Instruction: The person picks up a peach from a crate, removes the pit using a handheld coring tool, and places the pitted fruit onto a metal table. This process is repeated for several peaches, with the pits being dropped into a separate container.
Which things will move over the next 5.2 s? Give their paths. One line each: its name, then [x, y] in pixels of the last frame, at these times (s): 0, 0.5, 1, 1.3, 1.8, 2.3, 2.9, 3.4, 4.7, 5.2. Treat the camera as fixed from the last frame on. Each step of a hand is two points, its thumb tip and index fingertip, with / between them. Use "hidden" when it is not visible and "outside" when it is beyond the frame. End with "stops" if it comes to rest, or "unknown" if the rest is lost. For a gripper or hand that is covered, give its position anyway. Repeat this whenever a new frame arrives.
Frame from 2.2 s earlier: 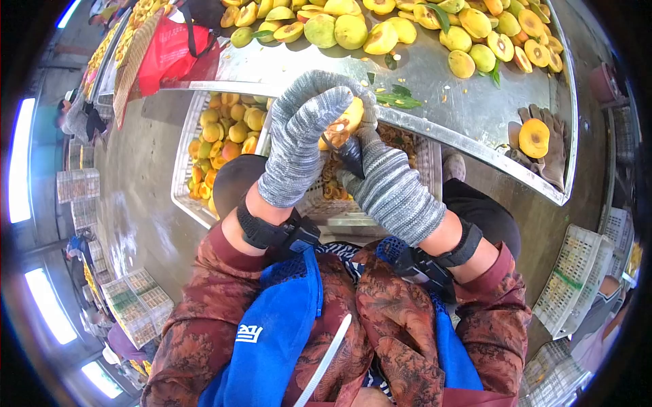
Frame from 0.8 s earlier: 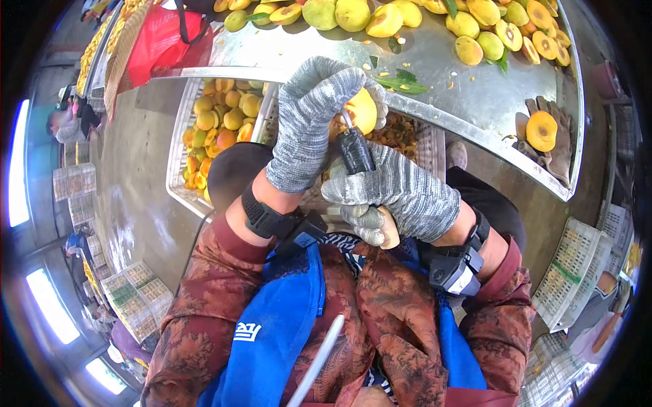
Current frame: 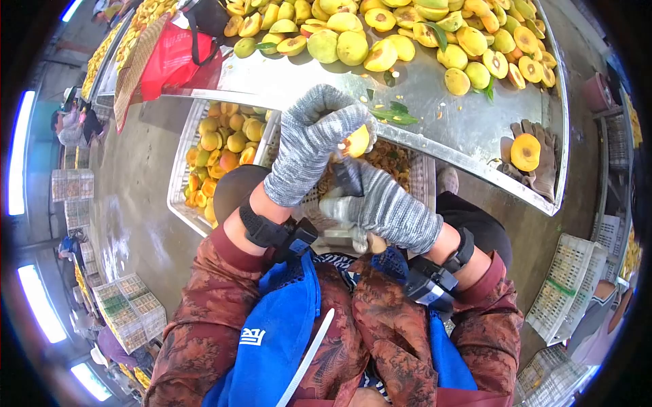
black-handled coring tool: [348, 177] [359, 187] [346, 175] [356, 182] [351, 174] [354, 171] [356, 168] [352, 174] [359, 199] [426, 131]
yellow peach half: [354, 141] [365, 149] [353, 134] [362, 141] [358, 132] [357, 129] [350, 132] [221, 124] hidden hidden
large yellow peach half: [381, 56] [381, 56] [381, 56] [381, 56] [381, 56] [381, 56] [381, 56] [381, 56] [395, 70] [386, 87]
left hand: [356, 112]/[355, 114] [372, 117]/[371, 119] [344, 100]/[351, 101] [359, 106]/[367, 109] [348, 95]/[357, 102] [350, 96]/[367, 95] [373, 128]/[371, 127] [219, 110]/[220, 96] [386, 61]/[400, 42] [391, 72]/[398, 62]
right hand: [323, 209]/[328, 186] [332, 230]/[338, 224] [321, 205]/[323, 190] [334, 220]/[329, 206] [321, 205]/[328, 188] [329, 208]/[328, 200] [344, 187]/[358, 146] [354, 183]/[358, 162] [380, 203]/[376, 195] [401, 142]/[420, 122]

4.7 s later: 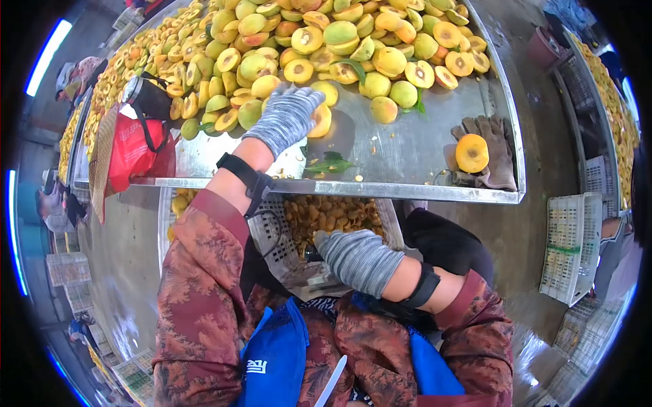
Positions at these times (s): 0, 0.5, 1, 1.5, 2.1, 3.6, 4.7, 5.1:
black-handled coring tool: [313, 253] [346, 183] [316, 203] [311, 228] [310, 243] [309, 242] [303, 251] [299, 237]
large yellow peach half: [319, 120] [301, 152] [290, 191] [287, 215] [293, 221] [295, 218] [292, 221] [266, 203]
left hand: [308, 116]/[316, 92] [296, 142]/[306, 125] [251, 167]/[292, 159] [253, 203]/[285, 179] [265, 207]/[298, 186] [307, 199]/[315, 200] [291, 200]/[306, 198] [253, 189]/[266, 176]
right hand: [331, 252]/[328, 245] [322, 203]/[339, 175] [307, 226]/[314, 190] [302, 250]/[307, 213] [298, 271]/[302, 228] [292, 274]/[295, 250] [296, 276]/[293, 280] [302, 246]/[304, 229]

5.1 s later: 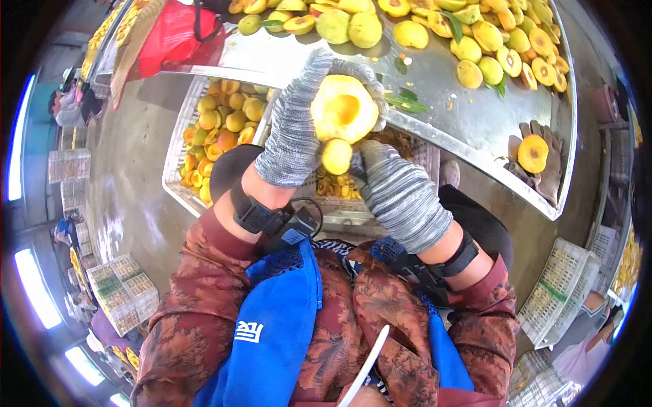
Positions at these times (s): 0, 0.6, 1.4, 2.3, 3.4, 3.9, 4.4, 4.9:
black-handled coring tool: [357, 163] [368, 164] [392, 128] [383, 129] [373, 137] [370, 159] [351, 189] [359, 170]
pale yellow-green peach half: [365, 30] [365, 30] [348, 66] [352, 86] [365, 105] [365, 124] [364, 140] [369, 131]
left hand: [344, 83]/[360, 77] [309, 49]/[318, 11] [355, 60]/[360, 41] [333, 63]/[355, 44] [349, 86]/[367, 63] [355, 120]/[362, 82] [353, 144]/[365, 106] [379, 115]/[385, 104]
right hand: [356, 174]/[365, 156] [389, 171]/[387, 160] [364, 144]/[387, 115] [352, 143]/[361, 125] [355, 158]/[374, 120] [348, 178]/[373, 142] [334, 216]/[341, 179] [336, 196]/[349, 154]

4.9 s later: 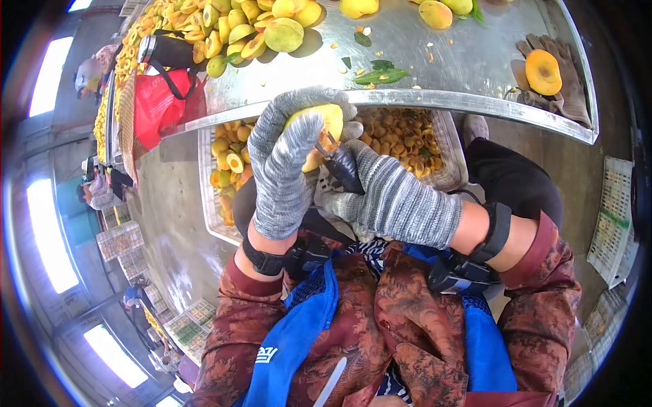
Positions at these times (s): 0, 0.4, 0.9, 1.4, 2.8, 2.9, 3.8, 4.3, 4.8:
black-handled coring tool: [344, 168] [347, 178] [345, 183] [343, 186] [348, 157] [345, 155] [347, 158] [358, 149] [345, 153]
left hand: [309, 115]/[326, 95] [333, 130]/[332, 110] [345, 135]/[345, 121] [354, 151]/[358, 144] [323, 133]/[308, 109] [325, 130]/[309, 106] [210, 162]/[196, 144] [287, 77]/[258, 49] [299, 43]/[269, 19]
right hand: [326, 204]/[331, 155] [333, 209]/[340, 160] [330, 218]/[330, 171] [324, 220]/[336, 206] [345, 183]/[344, 113] [345, 178]/[342, 112] [367, 166]/[365, 144] [378, 161]/[368, 118] [360, 163]/[351, 123]

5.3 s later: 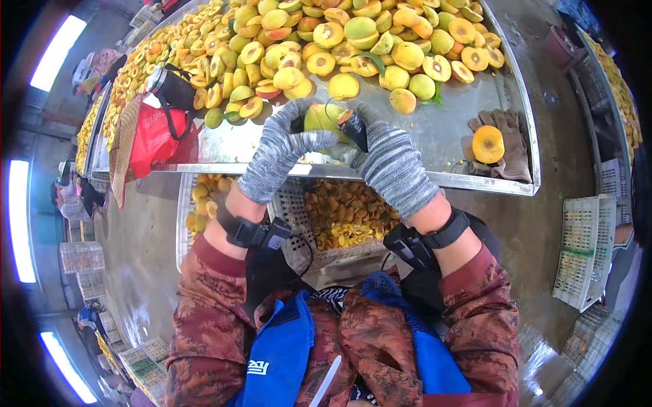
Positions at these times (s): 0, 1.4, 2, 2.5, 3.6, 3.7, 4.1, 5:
black-handled coring tool: [354, 129] [323, 181] [323, 198] [319, 209] [323, 214] [324, 215] [327, 220] [384, 158]
green-skinned peach half: [322, 122] [303, 162] [312, 177] [308, 181] [317, 184] [313, 175] hidden hidden
left hand: [330, 136]/[321, 107] [293, 141]/[310, 131] [305, 163]/[315, 146] [295, 163]/[304, 150] [314, 155]/[335, 155] [308, 151]/[329, 147] [208, 178]/[202, 171] [340, 115]/[339, 108]
right hand: [340, 149]/[356, 108] [314, 196]/[323, 163] [316, 216]/[319, 179] [305, 234]/[304, 202] [315, 240]/[317, 239] [309, 235]/[315, 220] [340, 224]/[338, 209] [359, 173]/[371, 158]

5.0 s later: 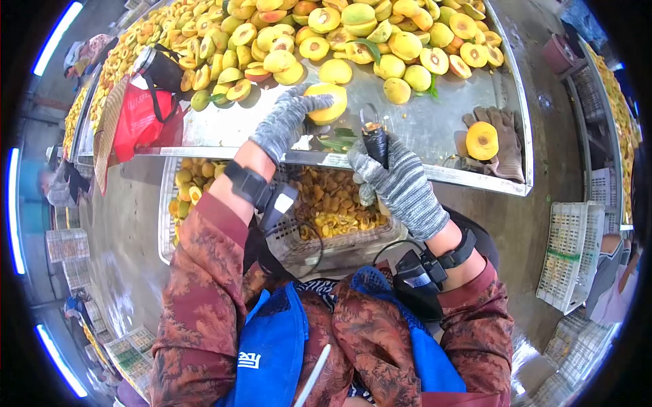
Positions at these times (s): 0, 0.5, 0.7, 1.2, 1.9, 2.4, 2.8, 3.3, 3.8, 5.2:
black-handled coring tool: [376, 147] [356, 160] [346, 166] [332, 180] [369, 155] [481, 163] [536, 153] [469, 139] [335, 179] [315, 207]
green-skinned peach half: [326, 103] [322, 124] [317, 140] [311, 158] [329, 136] [483, 107] [467, 100] stops
small blushed peach half: [396, 91] [396, 91] [396, 91] [396, 91] [396, 91] [396, 91] [391, 90] [383, 90] [311, 155] [312, 180]
left hand: [332, 100]/[331, 93] [286, 92]/[325, 94] [300, 113]/[317, 107] [289, 142]/[307, 123] [323, 120]/[331, 101] [486, 102]/[473, 87] [437, 98]/[432, 67] [394, 85]/[399, 71] [301, 135]/[323, 127] [316, 153]/[323, 157]
right hand: [349, 161]/[362, 146] [333, 178]/[348, 162] [325, 187]/[344, 156] [318, 203]/[334, 152] [349, 183]/[366, 154] [443, 162]/[468, 144] [497, 145]/[514, 126] [444, 141]/[450, 124] [321, 198]/[335, 165] [307, 233]/[314, 184]

